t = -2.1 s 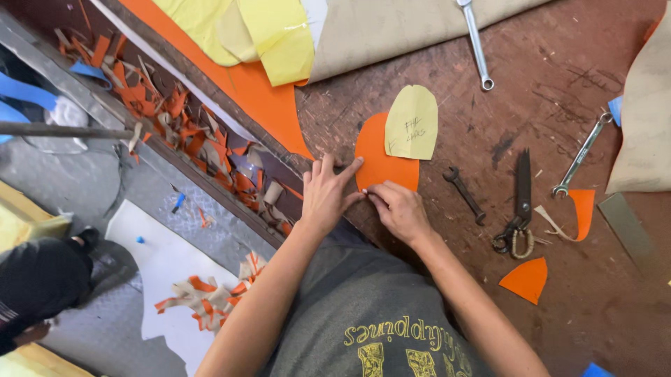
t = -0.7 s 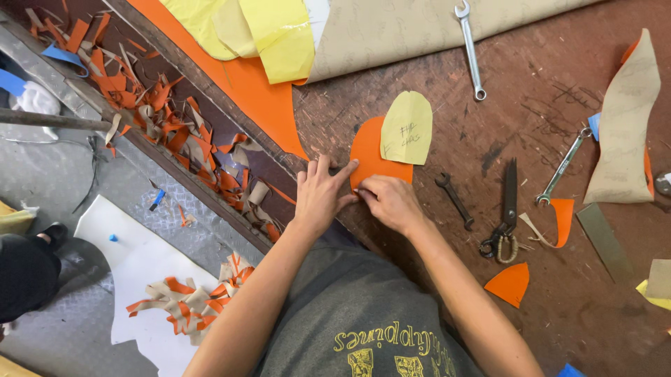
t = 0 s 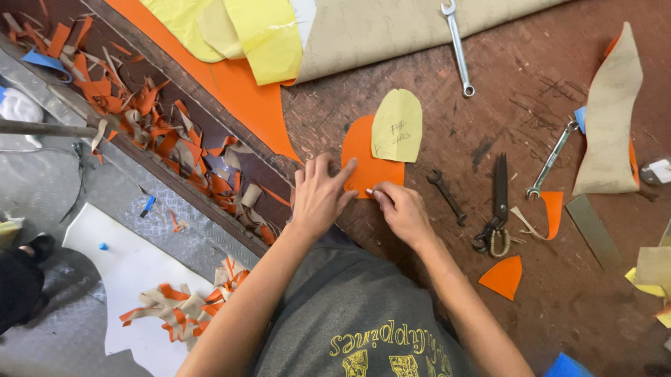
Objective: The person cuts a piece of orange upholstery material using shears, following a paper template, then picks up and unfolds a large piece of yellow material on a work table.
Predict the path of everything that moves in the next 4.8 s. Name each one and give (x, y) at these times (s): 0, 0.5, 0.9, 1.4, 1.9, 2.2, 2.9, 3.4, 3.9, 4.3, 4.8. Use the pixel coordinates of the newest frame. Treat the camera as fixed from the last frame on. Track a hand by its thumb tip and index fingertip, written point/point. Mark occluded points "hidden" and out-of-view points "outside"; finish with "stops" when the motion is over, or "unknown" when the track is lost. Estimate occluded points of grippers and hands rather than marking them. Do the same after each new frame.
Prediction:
rounded orange upholstery piece: (369, 160) (367, 159) (365, 157) (368, 157) (369, 159) (367, 163) (326, 110) outside outside stops
small yellow paper template: (397, 127) (397, 127) (397, 127) (397, 127) (397, 127) (397, 127) (401, 145) (386, 132) (429, 201) (443, 157) (420, 160)
silver combination wrench: (458, 48) (458, 48) (458, 48) (458, 48) (458, 48) (458, 48) (458, 48) (458, 48) outside (389, 41) (385, 87)
left hand: (354, 196)/(356, 160) (357, 198)/(365, 161) (355, 196)/(363, 159) (355, 194)/(366, 157) (354, 196)/(366, 160) (360, 183)/(362, 143) (318, 95)/(322, 50) outside (369, 12)/(384, 17) (395, 77)/(411, 65) (395, 152)/(401, 129)
right hand: (376, 191)/(376, 188) (372, 190)/(372, 187) (372, 187)/(375, 185) (375, 190)/(377, 188) (380, 189)/(383, 190) (418, 187)/(410, 177) (398, 169)/(404, 170) (378, 169)/(372, 175) (411, 228)/(400, 228) (406, 190)/(401, 189) (395, 192)/(390, 191)

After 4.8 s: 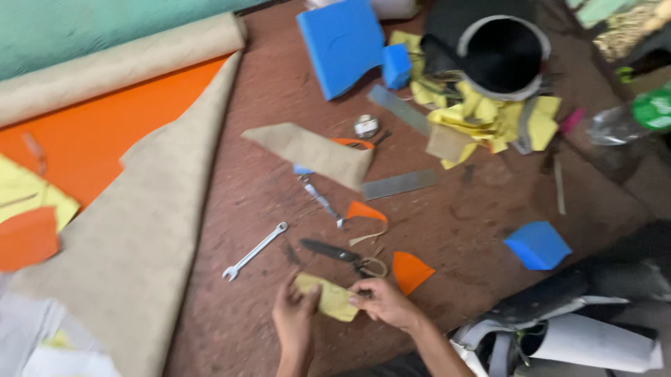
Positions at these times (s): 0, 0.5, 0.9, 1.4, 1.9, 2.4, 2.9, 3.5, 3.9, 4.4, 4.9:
small yellow paper template: (327, 297) (358, 291) (411, 238) (469, 143) (405, 249) (342, 321) (304, 299) (461, 243) (498, 197) (516, 151) (539, 118)
small dark brown patch: hidden hidden hidden hidden hidden hidden (592, 159) (592, 159) (592, 159) (595, 146) (626, 134)
small white chalk: hidden (465, 211) (481, 191) (484, 176) (480, 190) (476, 205) (490, 258) hidden hidden hidden hidden
left hand: (316, 291)/(299, 274) (345, 281)/(333, 266) (404, 243)/(382, 214) (458, 149)/(442, 126) (403, 243)/(396, 228) (356, 337)/(332, 296) (323, 309)/(299, 285) (460, 260)/(457, 230) (493, 211)/(496, 185) (511, 161)/(516, 139) (536, 134)/(535, 108)
right hand: (350, 302)/(348, 303) (451, 217)/(452, 214) (462, 204)/(471, 191) (469, 185)/(475, 175) (478, 182)/(482, 175) (457, 221)/(463, 209) (480, 272)/(489, 243) (590, 150)/(584, 153) (623, 118)/(652, 125) (625, 122)/(644, 135) (653, 115)/(669, 119)

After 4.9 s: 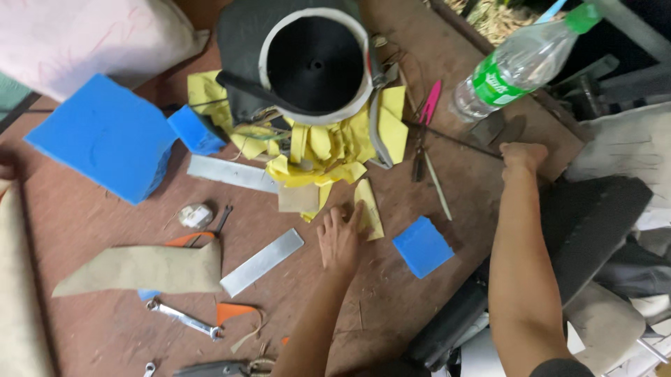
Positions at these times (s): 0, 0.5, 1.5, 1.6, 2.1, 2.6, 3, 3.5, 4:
small yellow paper template: (368, 209) (381, 211) (355, 216) (355, 216) hidden hidden hidden hidden hidden
small dark brown patch: (513, 131) (401, 215) (353, 218) (353, 218) hidden hidden hidden hidden hidden
flat metal strip: (262, 262) (262, 262) (165, 282) (107, 307) (146, 280) (132, 298) (132, 298) (132, 298) hidden
long beige upholstery offcut: (142, 270) (142, 270) (142, 270) (142, 270) (189, 224) (162, 268) stops
large orange upholstery sheet with beige backing: (16, 293) (16, 293) (16, 293) (16, 293) (16, 293) (16, 293) (44, 359) (70, 349) outside
left hand: (367, 231)/(359, 201) (371, 237)/(377, 207) (158, 295)/(159, 290) (108, 317)/(108, 313) (171, 339)/(144, 336) outside outside outside outside
right hand: (510, 142)/(528, 140) (400, 235)/(412, 216) (329, 274)/(330, 262) (328, 271)/(329, 261) (245, 239)/(240, 219) (227, 312)/(210, 312) outside outside outside

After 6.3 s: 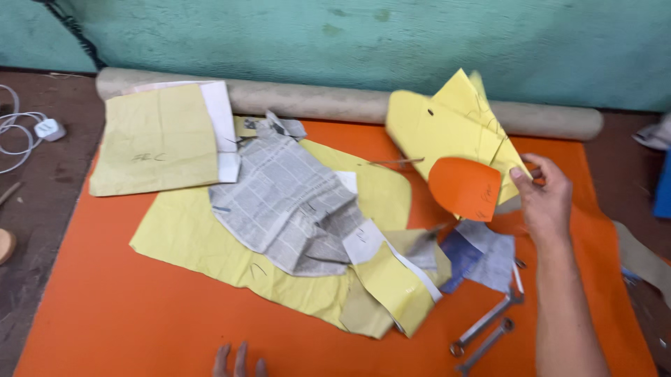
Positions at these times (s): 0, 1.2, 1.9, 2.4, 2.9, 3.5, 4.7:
rounded orange upholstery piece: (464, 188) (575, 252) stops
large yellow pattern sheet: (456, 136) outside outside outside outside outside (230, 295)
pile of newspaper and yellow paper patterns: (294, 220) (294, 220) (294, 220) (294, 220) (294, 220) (294, 220) (418, 184)
left hand: (265, 354)/(242, 336) outside outside outside outside outside (381, 214)/(374, 187)
right hand: (514, 171)/(523, 163) outside outside outside outside outside (455, 215)/(472, 203)

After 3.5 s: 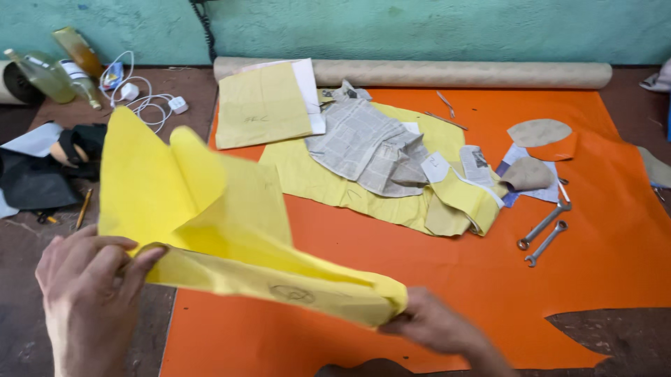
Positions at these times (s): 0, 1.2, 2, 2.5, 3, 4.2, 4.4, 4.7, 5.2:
large yellow pattern sheet: (236, 236) (331, 200) (320, 256) (312, 234) (274, 82) (344, 225) (341, 227) (317, 222) (321, 214)
pile of newspaper and yellow paper patterns: (377, 157) (451, 129) (470, 128) stops
left hand: (161, 249)/(132, 265) (430, 138)/(418, 122) (305, 228)/(300, 192) (280, 195)/(293, 178) (139, 126)/(135, 143) (257, 290)/(219, 289) (356, 267)/(344, 241) (361, 247)/(341, 229) (295, 203)/(275, 189)
right hand: (382, 330)/(373, 315) (488, 131)/(498, 122) (381, 246)/(388, 227) (373, 228)/(372, 204) (373, 234)/(360, 225) (457, 157)/(455, 143) (448, 145)/(447, 131) (390, 211)/(389, 184) (385, 202)/(388, 185)

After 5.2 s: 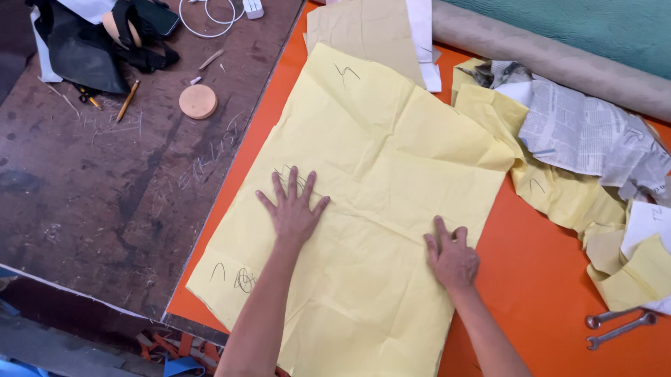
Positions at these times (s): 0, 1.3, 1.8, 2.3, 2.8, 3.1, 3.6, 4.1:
large yellow pattern sheet: (351, 215) (348, 148) (365, 154) (355, 168) (351, 186) (354, 182) (363, 196) (371, 212)
folded tan and white paper patterns: (372, 37) (345, 16) (543, 57) (576, 109) (545, 138) (532, 123) hidden hidden
pile of newspaper and yellow paper patterns: (577, 168) (577, 168) (577, 168) (577, 168) (532, 151) (528, 142) (497, 139) (497, 139)
left hand: (328, 199)/(312, 173) (346, 173)/(336, 145) (348, 173)/(338, 145) (350, 170)/(340, 143) (351, 173)/(339, 148) (357, 171)/(345, 146) (329, 219)/(319, 192) (251, 257)/(235, 234)
right hand: (427, 239)/(439, 219) (388, 67)/(399, 63) (559, 109)/(581, 107) (457, 146)/(466, 133) (509, 143)/(521, 129) (506, 158)/(525, 145) (411, 220)/(423, 202) (408, 253)/(423, 229)

